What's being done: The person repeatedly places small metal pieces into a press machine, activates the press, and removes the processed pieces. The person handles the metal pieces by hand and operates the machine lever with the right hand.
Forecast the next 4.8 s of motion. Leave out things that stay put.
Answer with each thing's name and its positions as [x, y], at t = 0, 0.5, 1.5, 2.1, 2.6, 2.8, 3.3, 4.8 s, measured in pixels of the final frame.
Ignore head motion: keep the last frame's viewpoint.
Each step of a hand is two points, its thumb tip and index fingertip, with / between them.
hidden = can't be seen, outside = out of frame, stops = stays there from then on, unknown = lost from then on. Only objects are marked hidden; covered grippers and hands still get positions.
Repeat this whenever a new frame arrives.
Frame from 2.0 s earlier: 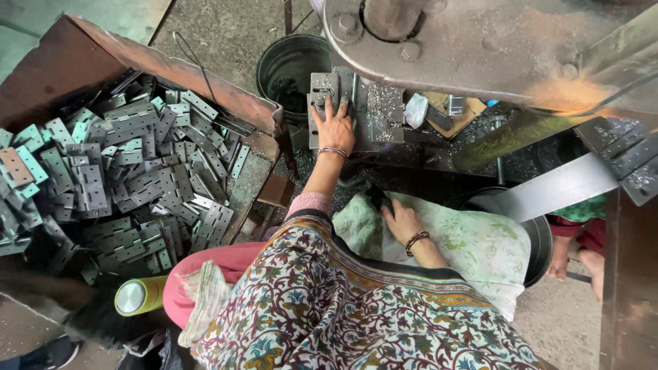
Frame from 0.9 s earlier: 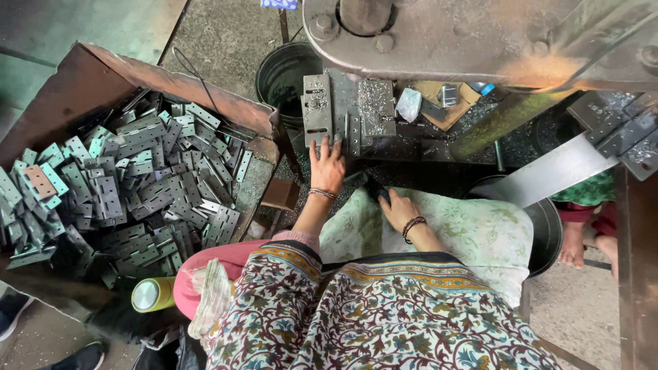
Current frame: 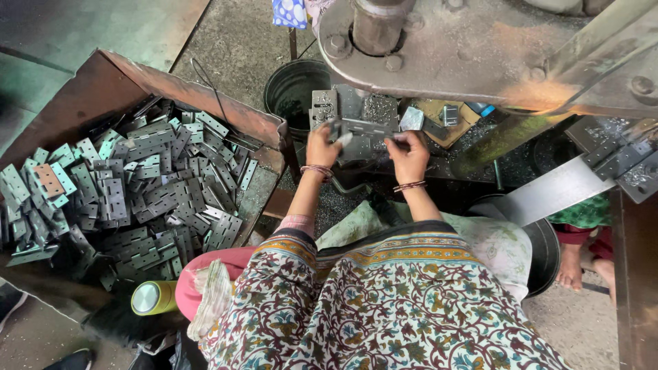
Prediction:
press lever with dark cloth-wrapped handle: [382, 206] [382, 206] [384, 201] [380, 204] [380, 203] [380, 201] [379, 207] [359, 208]
steel butt hinge: [362, 128] [351, 137] [354, 119] [355, 114] [356, 103] [356, 102] [358, 100] [349, 101]
left hand: [344, 139]/[340, 127] [350, 162]/[347, 157] [351, 146]/[349, 143] [351, 142]/[350, 138] [354, 138]/[351, 137] [353, 137]/[350, 135] [356, 127]/[351, 127] [200, 180]/[189, 179]
right hand: [386, 142]/[393, 137] [371, 185]/[371, 167] [386, 212]/[398, 207] [384, 216]/[393, 211] [384, 221]/[392, 210] [386, 216]/[393, 208] [387, 222]/[395, 212] [390, 218]/[399, 214]

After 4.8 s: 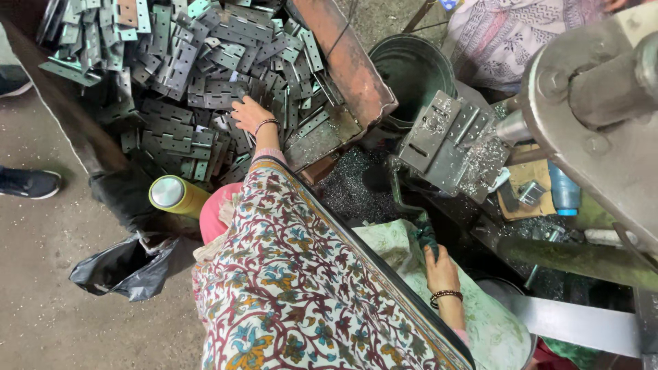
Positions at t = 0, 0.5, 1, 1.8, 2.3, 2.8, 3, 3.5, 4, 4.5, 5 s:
press lever with dark cloth-wrapped handle: [426, 234] [421, 234] [422, 231] [419, 236] [422, 230] [412, 231] [422, 230] [417, 233] [420, 234] [423, 229] [417, 235]
steel butt hinge: [252, 92] [345, 93] [440, 155] [453, 144] stops
left hand: [259, 110]/[249, 103] [360, 103]/[348, 93] [429, 185]/[424, 179] [447, 174]/[439, 166] [440, 175]/[433, 167] [438, 172]/[436, 165] [435, 166]/[428, 162] [439, 161]/[435, 155] [439, 164]/[433, 159] [438, 162]/[434, 157] [437, 163]/[435, 153]
right hand: [428, 249]/[435, 248] [420, 241]/[428, 242] [420, 240]/[430, 243] [413, 244]/[430, 240] [420, 240]/[433, 239] [412, 243]/[421, 236] [422, 240]/[431, 236] [418, 241]/[429, 238] stops

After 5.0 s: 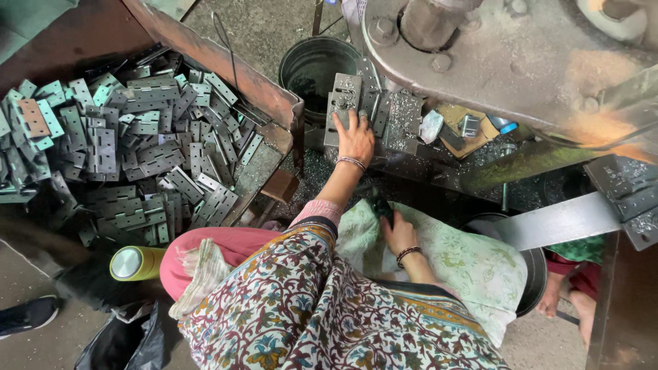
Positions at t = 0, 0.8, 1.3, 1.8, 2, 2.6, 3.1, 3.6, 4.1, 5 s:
steel butt hinge: [373, 111] [371, 108] [369, 103] [375, 103] [374, 105] [371, 114] [368, 99] [370, 96] [375, 93] [370, 126]
left hand: [369, 135]/[365, 128] [370, 136]/[365, 130] [365, 127]/[360, 126] [368, 125]/[365, 118] [366, 124]/[362, 118] [367, 140]/[364, 132] [368, 122]/[362, 117] [362, 117]/[361, 115] [366, 106]/[364, 103] [368, 153]/[357, 144]
right hand: [382, 216]/[394, 210] [379, 220]/[389, 212] [386, 213]/[397, 206] [383, 214]/[394, 210] [387, 212]/[398, 206] [386, 209]/[398, 205] [382, 214]/[393, 209] [384, 213]/[394, 211] [385, 215]/[396, 211] [386, 203]/[397, 200]

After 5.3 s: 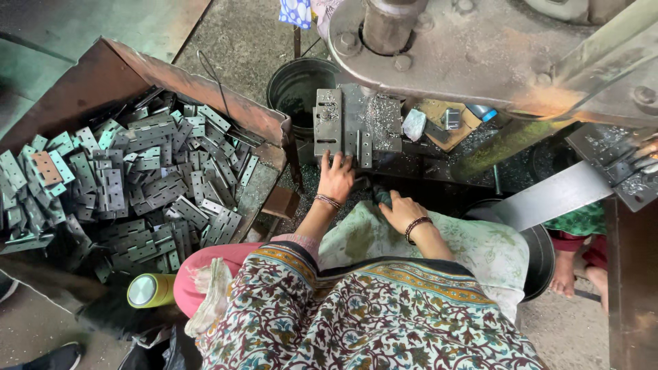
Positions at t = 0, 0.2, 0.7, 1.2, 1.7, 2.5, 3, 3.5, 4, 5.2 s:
press lever with dark cloth-wrapped handle: [381, 196] [383, 194] [386, 198] [386, 198] [376, 209] [378, 201] [381, 199] [381, 197] [376, 203] [376, 207]
steel butt hinge: [358, 148] [354, 151] [372, 131] [355, 136] [354, 123] [357, 109] [356, 111] [357, 111] [355, 110] [357, 98]
left hand: [350, 177]/[350, 171] [351, 160]/[346, 155] [345, 145]/[345, 138] [357, 158]/[352, 151] [357, 150]/[354, 147] [355, 136]/[353, 134] [358, 136]/[354, 134] [357, 136]/[353, 134] [356, 139]/[353, 138] [357, 128]/[353, 126]
right hand: [381, 204]/[393, 192] [381, 191]/[392, 184] [388, 148]/[393, 145] [372, 173]/[373, 156] [382, 224]/[390, 207] [383, 216]/[392, 205] [384, 211]/[395, 205] [386, 210]/[395, 206] [383, 221]/[389, 209] [383, 219]/[394, 210]

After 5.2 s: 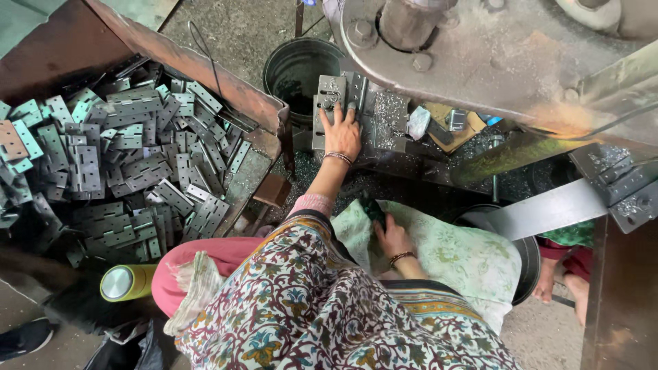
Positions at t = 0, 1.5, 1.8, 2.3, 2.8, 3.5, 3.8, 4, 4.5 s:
steel butt hinge: hidden hidden hidden [206, 161] [193, 170] [315, 102] [346, 134] stops
left hand: [358, 126]/[354, 124] [240, 175]/[226, 176] [218, 181]/[215, 180] [211, 169]/[214, 171] [197, 182]/[196, 181] [301, 131]/[310, 117] [344, 159]/[345, 154] [342, 162]/[343, 152] [343, 152]/[338, 149]
right hand: [376, 221]/[388, 212] [386, 220]/[395, 213] [386, 218]/[395, 212] [382, 217]/[392, 211] [372, 214]/[382, 208] [372, 209]/[382, 206] [372, 209]/[382, 205] [370, 209]/[381, 206] [368, 215]/[380, 213]

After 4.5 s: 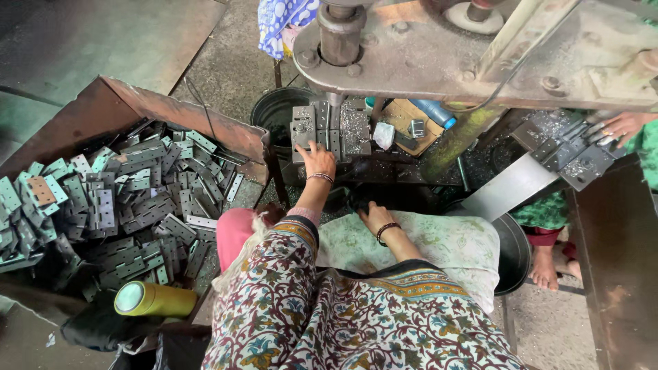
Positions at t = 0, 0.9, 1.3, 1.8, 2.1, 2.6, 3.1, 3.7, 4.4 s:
steel butt hinge: [328, 144] [331, 127] [337, 124] [335, 124] [335, 123] [335, 119] [333, 113] [333, 108] [331, 114]
left hand: [330, 157]/[326, 156] [337, 149]/[331, 147] [332, 146]/[331, 147] [332, 144]/[331, 145] [333, 143]/[331, 144] [333, 143]/[331, 144] [332, 134]/[330, 137] [329, 137]/[327, 136] [328, 139]/[324, 132]
right hand: [359, 210]/[371, 209] [359, 219]/[374, 215] [360, 218]/[372, 213] [358, 226]/[370, 219] [362, 219]/[376, 214] [361, 225]/[374, 215] [357, 222]/[371, 213] [361, 219]/[374, 212] [357, 223]/[370, 218]

